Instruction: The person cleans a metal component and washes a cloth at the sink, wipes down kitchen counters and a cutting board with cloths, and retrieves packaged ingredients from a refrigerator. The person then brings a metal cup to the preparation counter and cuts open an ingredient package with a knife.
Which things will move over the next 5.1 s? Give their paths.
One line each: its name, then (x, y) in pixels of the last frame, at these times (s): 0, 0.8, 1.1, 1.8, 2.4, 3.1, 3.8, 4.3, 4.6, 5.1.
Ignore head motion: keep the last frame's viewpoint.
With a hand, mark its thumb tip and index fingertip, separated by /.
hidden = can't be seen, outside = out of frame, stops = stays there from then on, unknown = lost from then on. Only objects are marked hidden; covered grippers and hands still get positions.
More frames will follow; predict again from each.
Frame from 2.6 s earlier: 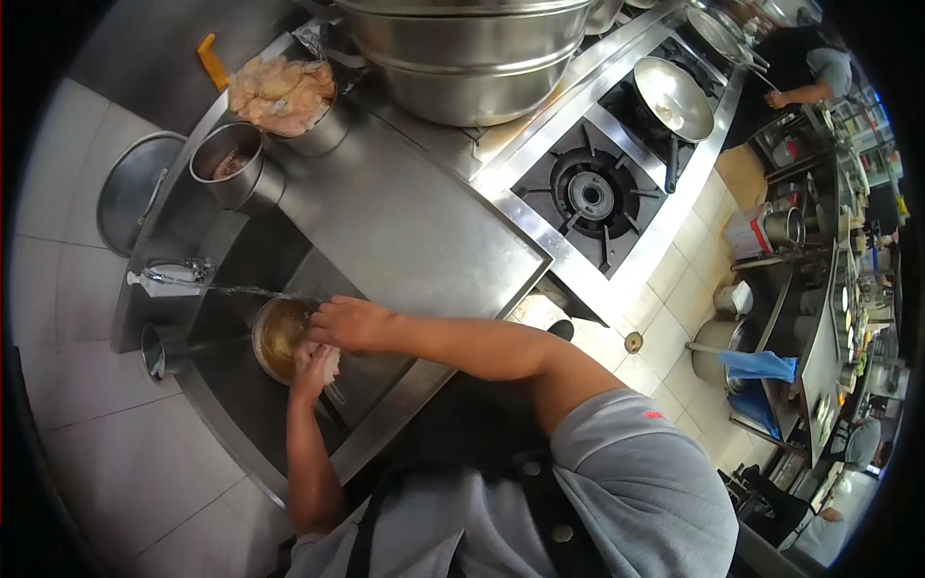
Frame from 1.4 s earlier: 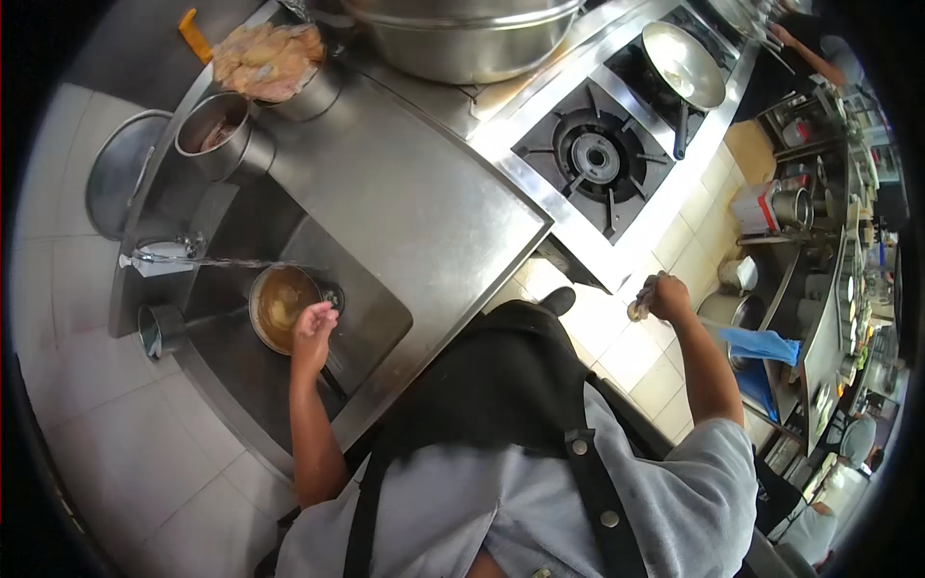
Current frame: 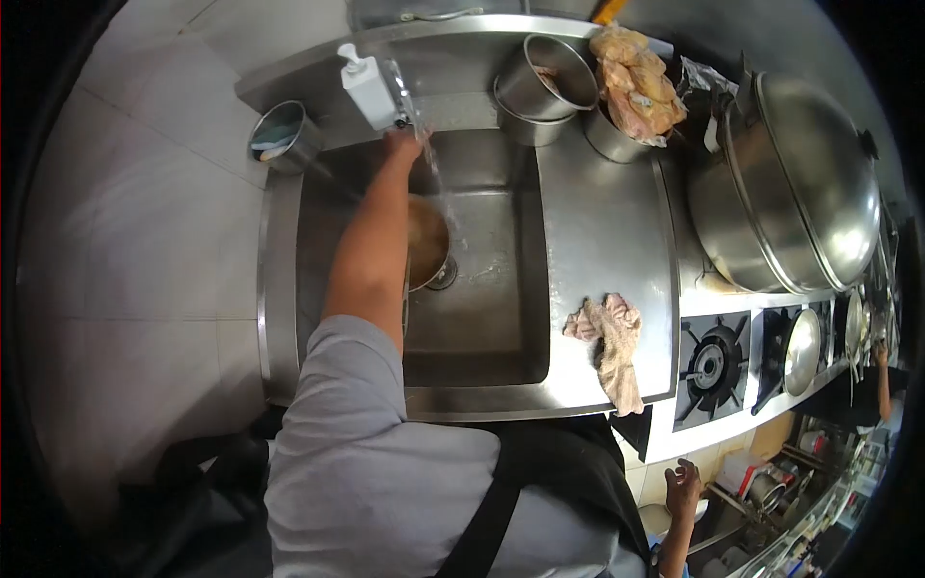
blue cloth: (668, 565) (668, 565) (668, 565) (668, 565) (670, 564) (703, 576) outside (678, 551) (671, 563) (671, 563)
left hand: (427, 121)/(410, 129) (349, 166)/(328, 158) (547, 311)/(529, 282) (759, 409)/(770, 394) (740, 491)/(743, 484) outside/(717, 577) outside (695, 555)/(694, 554) outside outside
right hand: (668, 470)/(681, 459) (647, 534)/(644, 542) (711, 468)/(706, 472) (728, 481)/(723, 477) (684, 564)/(678, 562) outside/(673, 575) outside outside/(683, 576) outside outside

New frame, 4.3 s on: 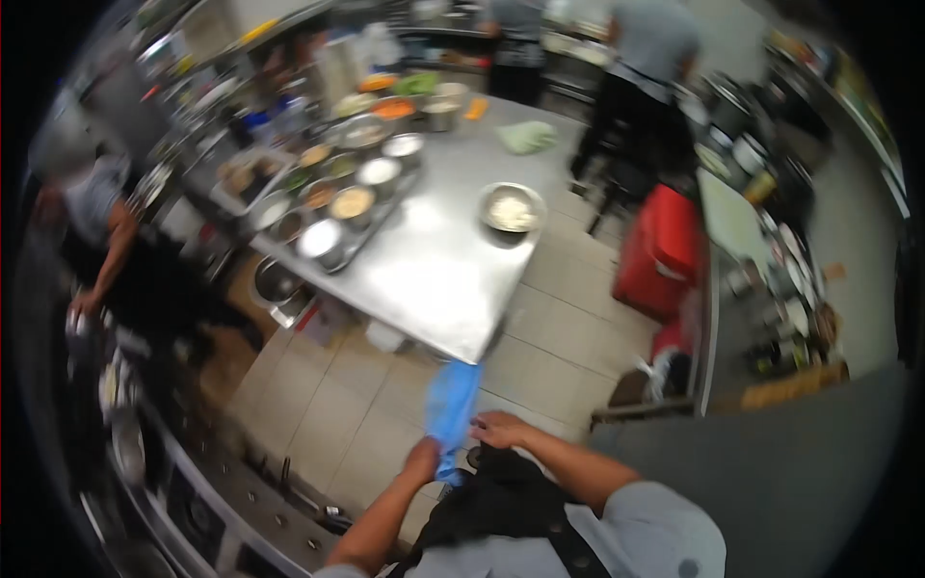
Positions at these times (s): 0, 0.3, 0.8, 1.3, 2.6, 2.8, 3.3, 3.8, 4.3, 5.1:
blue cloth: (451, 409) (474, 375) stops
metal bowl of white cubes: (510, 211) (510, 211) (512, 212) (671, 196) hidden hidden hidden hidden hidden hidden
green cloth: (525, 137) (525, 137) (525, 137) (525, 137) (525, 137) (519, 138) (446, 203) (570, 121) (583, 94) (548, 129)
left hand: (441, 450)/(440, 446) (421, 360)/(411, 353) (500, 254)/(489, 251) (489, 242)/(481, 240) (533, 255)/(528, 254) (563, 281)/(558, 284) (594, 367)/(593, 372) (554, 235)/(548, 232) (619, 394)/(613, 402) (619, 408)/(623, 415)
right hand: (470, 431)/(472, 421) (549, 246)/(547, 254) (542, 212)/(537, 218) (683, 210)/(679, 212) (618, 122)/(616, 118) (543, 134)/(531, 119) (459, 197)/(446, 189) (576, 111)/(578, 112) (588, 69)/(582, 75) (553, 123)/(549, 110)

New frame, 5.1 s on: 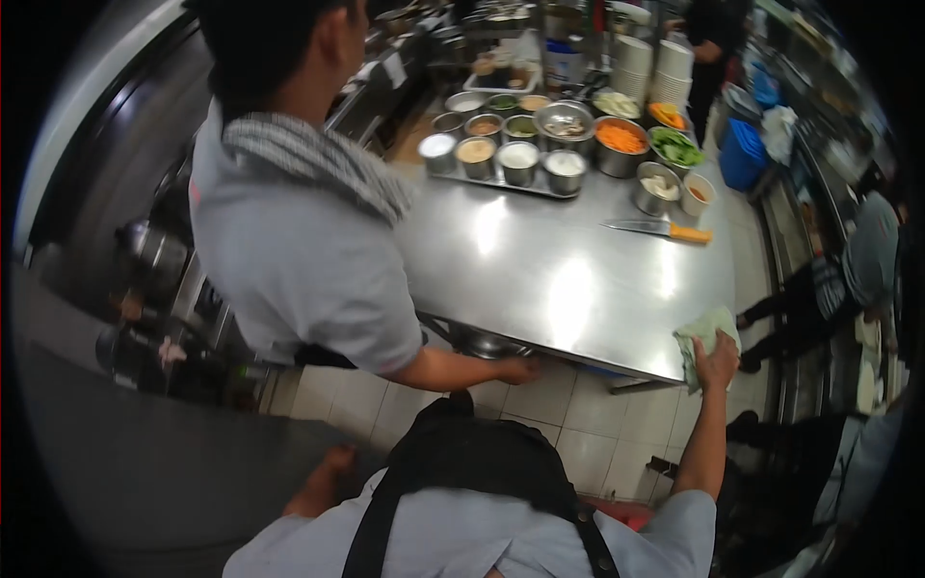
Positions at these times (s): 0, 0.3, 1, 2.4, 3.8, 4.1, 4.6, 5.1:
green cloth: (705, 341) (681, 333) (433, 217) (481, 279) (632, 388) (656, 500) (660, 513) outside
orange-handled knife: (663, 230) (663, 230) (663, 230) (653, 249) outside hidden hidden hidden
left hand: (356, 445)/(355, 451) (361, 451)/(359, 461) (385, 315)/(379, 299) (493, 257)/(489, 249) (667, 412)/(664, 409) (684, 535)/(676, 527) (685, 547)/(680, 535) outside
right hand: (698, 336)/(721, 326) (664, 330)/(688, 311) (399, 215)/(414, 192) (678, 278)/(687, 272) unknown

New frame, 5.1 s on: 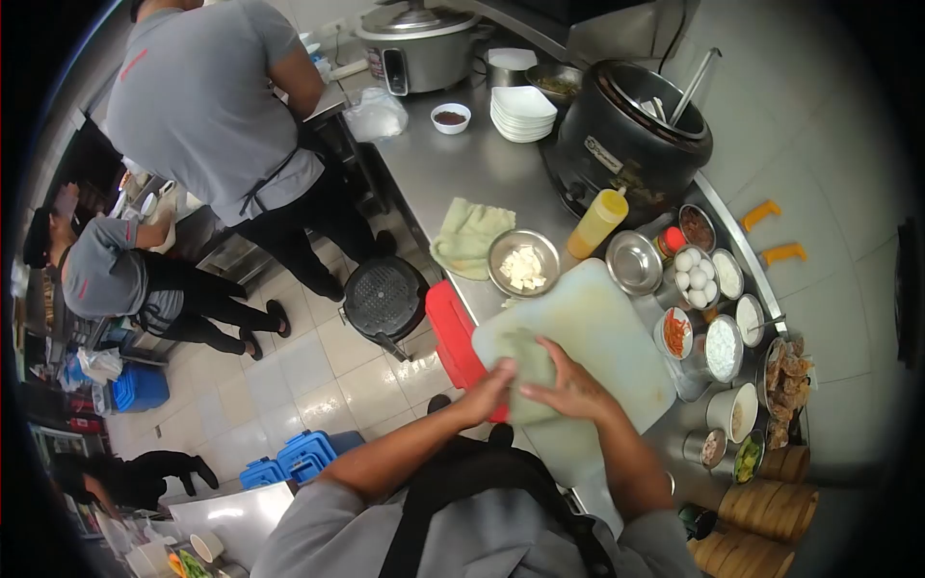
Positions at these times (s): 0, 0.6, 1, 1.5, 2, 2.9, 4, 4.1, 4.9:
metal bowl of white cubes: (523, 263) (523, 263) (521, 206) stops
green cloth: (526, 376) (574, 349) (569, 345) (575, 344) (556, 492) (685, 568) (695, 563) (695, 563) (658, 543)
pale yellow-green cloth: (468, 236) (468, 236) (468, 236) (476, 237) (495, 272) (477, 263) stops
metal cup of raw meat: (644, 491) (644, 491) (644, 491) (644, 491) (644, 491) (650, 495) (676, 516) (681, 509) (713, 484)
left hand: (506, 359)/(520, 360) (503, 264)/(500, 260) (498, 206)/(496, 199) (487, 256)/(487, 230) (485, 299)/(502, 291) (638, 482)/(634, 473) (658, 498)/(653, 492) (663, 492)/(660, 483) (521, 472)/(520, 465)
right hand: (536, 376)/(549, 331) (576, 399)/(612, 380) (574, 395)/(609, 379) (583, 392)/(612, 371) (551, 511)/(568, 499) (642, 530)/(665, 524) (680, 513)/(664, 516) (670, 519)/(659, 517) (628, 488)/(639, 473)

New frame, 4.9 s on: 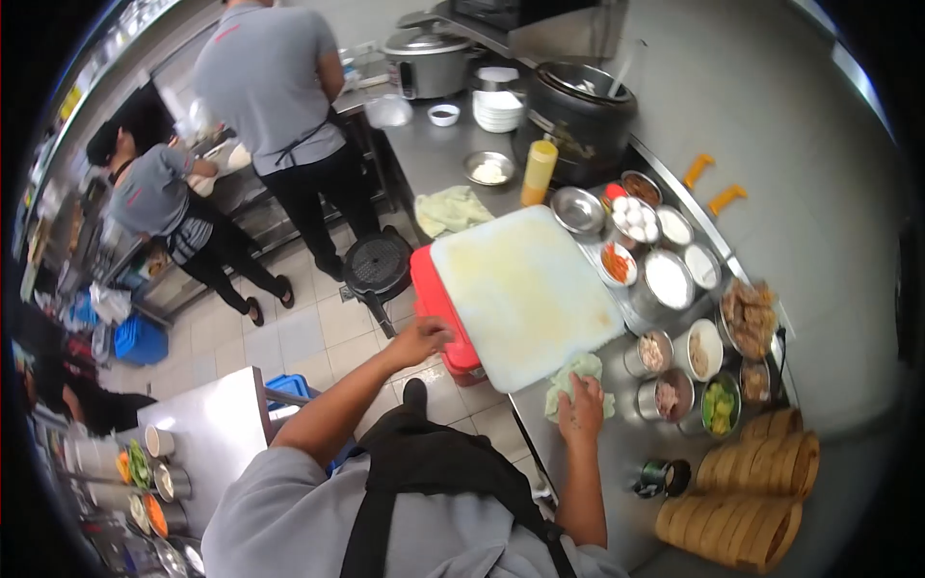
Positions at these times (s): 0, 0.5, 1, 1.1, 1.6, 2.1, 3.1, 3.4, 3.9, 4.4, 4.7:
left hand: (448, 332)/(450, 331) (269, 339)/(270, 338) (194, 370)/(197, 372) (193, 377)/(195, 378) (174, 370)/(176, 372) (155, 358)/(157, 359) (144, 398)/(147, 398) (146, 404)/(150, 408) (94, 331)/(96, 332) (92, 358)/(94, 362) (86, 368)/(88, 371)
right hand: (567, 391)/(577, 374) (421, 329)/(424, 313) (324, 295)/(324, 286) (318, 292)/(319, 284) (245, 268)/(245, 266) (164, 310)/(165, 310) (155, 304)/(157, 302) (144, 311)/(146, 309) (102, 309)/(105, 308) (78, 330)/(83, 332) (86, 346)/(91, 351)

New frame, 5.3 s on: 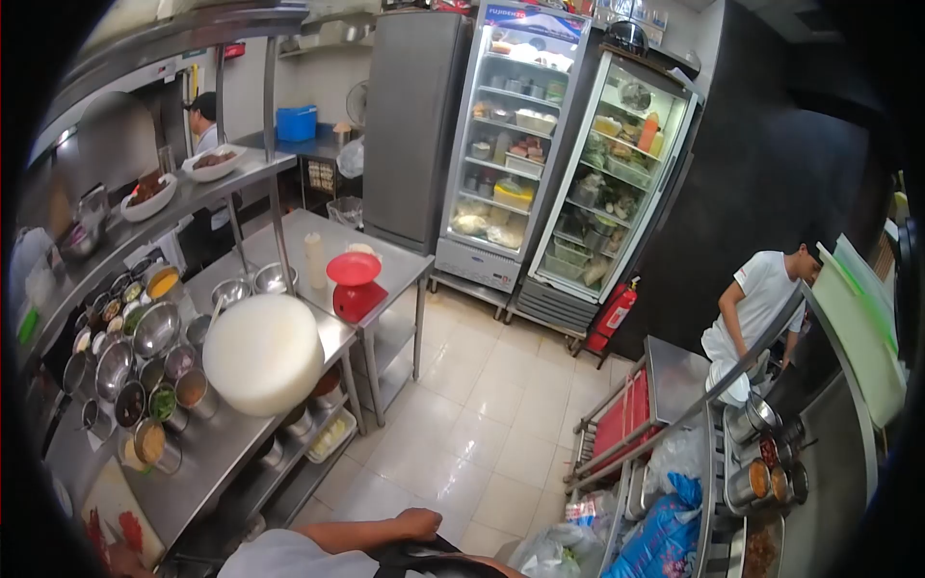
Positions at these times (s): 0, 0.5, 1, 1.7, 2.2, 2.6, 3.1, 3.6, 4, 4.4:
white paper towel: hidden hidden (516, 275) (520, 211) (534, 150) (519, 140) (501, 128) (485, 117) hidden hidden
left hand: (431, 532)/(431, 526) (472, 427)/(468, 426) (504, 265)/(506, 270) (510, 203)/(509, 204) (532, 147)/(526, 148) (524, 111)/(525, 116) (476, 115)/(470, 112) (478, 118)/(469, 118) (494, 107)/(494, 105) (497, 126)/(499, 124)
right hand: (499, 527)/(492, 524) (524, 391)/(509, 398) (523, 277)/(516, 280) (530, 209)/(525, 211) (548, 154)/(545, 150) (528, 121)/(529, 117) (489, 114)/(486, 102) (496, 115)/(484, 112) (492, 125)/(478, 126) (486, 128)/(473, 129)

